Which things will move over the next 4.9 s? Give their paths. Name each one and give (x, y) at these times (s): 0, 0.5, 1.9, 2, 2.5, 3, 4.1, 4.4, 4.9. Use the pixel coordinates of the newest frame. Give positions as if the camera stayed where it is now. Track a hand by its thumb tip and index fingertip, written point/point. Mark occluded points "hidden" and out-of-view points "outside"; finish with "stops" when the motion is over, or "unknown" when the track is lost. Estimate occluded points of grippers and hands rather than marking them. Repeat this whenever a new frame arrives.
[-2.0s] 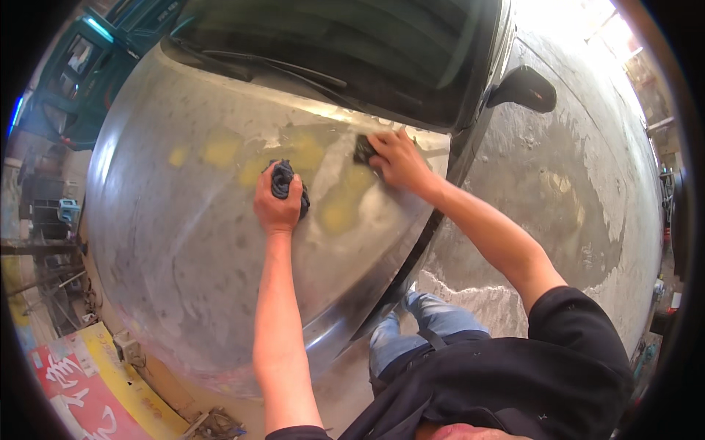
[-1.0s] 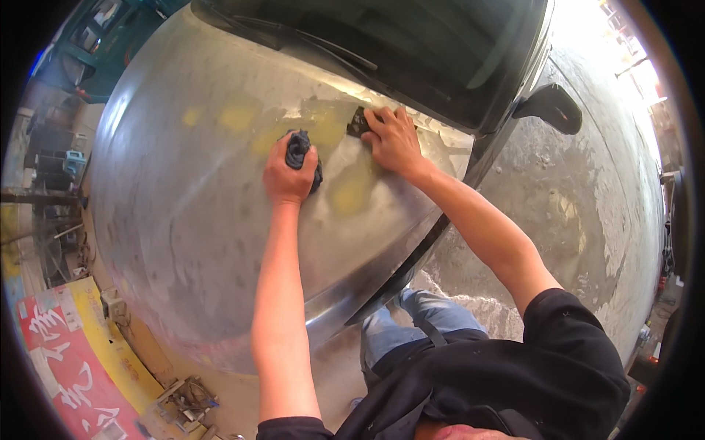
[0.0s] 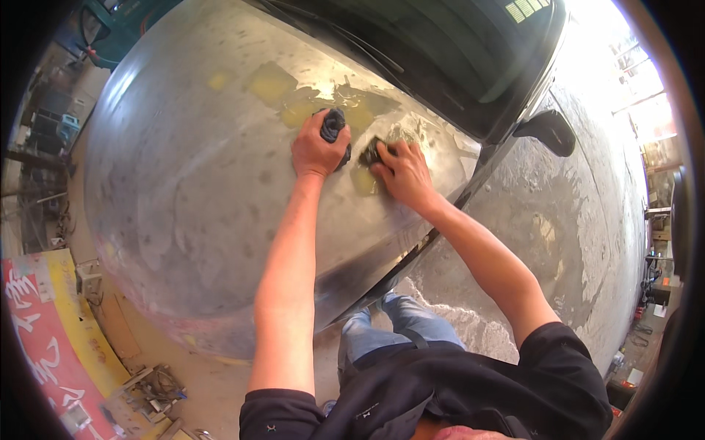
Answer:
dark blue crumpled rag: (335, 131) (338, 129) (312, 161) (316, 157) (309, 162) (318, 156) (316, 155) (320, 154) (311, 157)
black sandpaper block: (374, 153) (369, 147) (365, 190) (361, 175) (362, 200) (357, 155) (361, 160) (356, 155) (376, 183)
left hand: (347, 126)/(331, 111) (346, 122)/(332, 112) (320, 154)/(311, 140) (321, 150)/(312, 137) (316, 153)/(307, 142) (320, 151)/(312, 139) (323, 150)/(314, 138) (324, 148)/(313, 135) (317, 149)/(305, 135)
right hand: (376, 164)/(378, 140) (371, 168)/(370, 146) (371, 193)/(360, 172) (368, 188)/(357, 167) (370, 210)/(358, 190) (368, 179)/(355, 158) (378, 182)/(362, 161) (372, 172)/(353, 153) (382, 190)/(366, 176)

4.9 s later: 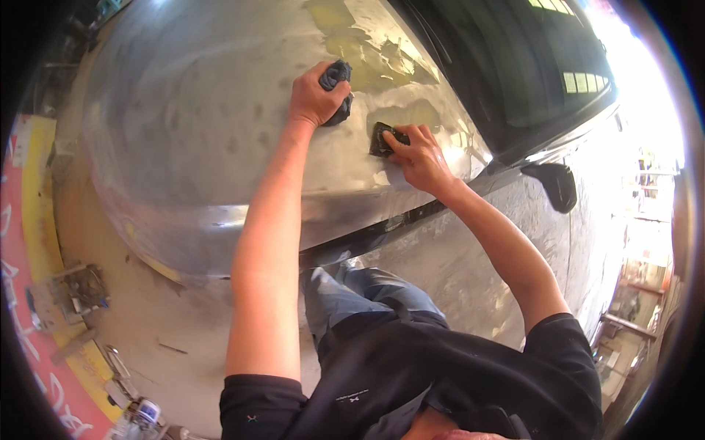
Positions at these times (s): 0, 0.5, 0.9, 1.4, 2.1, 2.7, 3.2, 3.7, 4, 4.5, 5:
dark blue crumpled rag: (337, 87) (340, 84) (341, 83) (332, 88) (337, 95) (341, 93) (344, 92) (341, 95) (345, 95) (342, 97) (352, 99)
black sandpaper block: (386, 140) (381, 111) (394, 106) (400, 143) (390, 131) (390, 100) (385, 111) (372, 125) (378, 120) (376, 136) (384, 108)
left hand: (347, 81)/(340, 66) (350, 81)/(343, 66) (348, 80)/(340, 66) (344, 83)/(335, 67) (349, 93)/(344, 74) (349, 91)/(344, 74) (352, 89)/(344, 73) (354, 91)/(348, 75) (356, 92)/(352, 77) stops
right hand: (388, 149)/(379, 129) (391, 134)/(381, 113) (403, 126)/(393, 106) (406, 150)/(395, 130) (396, 144)/(390, 123) (390, 123)/(390, 101) (383, 122)/(385, 102) (374, 134)/(377, 115) (375, 134)/(378, 113) (375, 145)/(376, 123) (379, 135)/(378, 113)

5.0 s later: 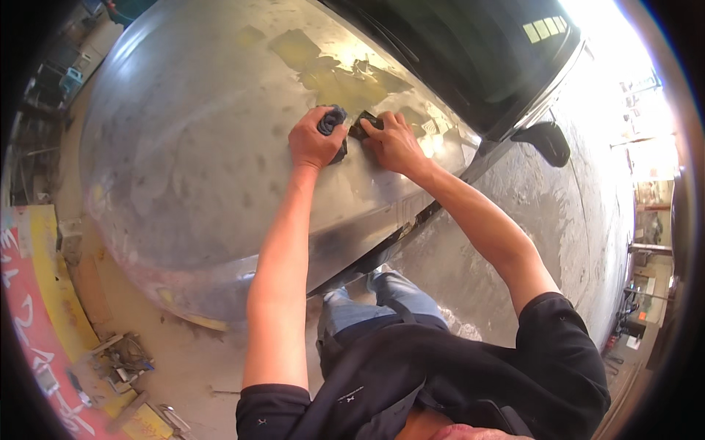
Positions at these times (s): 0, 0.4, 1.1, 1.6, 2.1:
dark blue crumpled rag: (334, 129) (322, 130) (318, 132) (327, 129) (316, 131)
black sandpaper block: (365, 126) (367, 155) (365, 160) (363, 125) (371, 155)
right hand: (367, 153)/(360, 133) (371, 171)/(362, 149) (368, 169)/(359, 149) (362, 151)/(358, 131) (373, 167)/(367, 148)

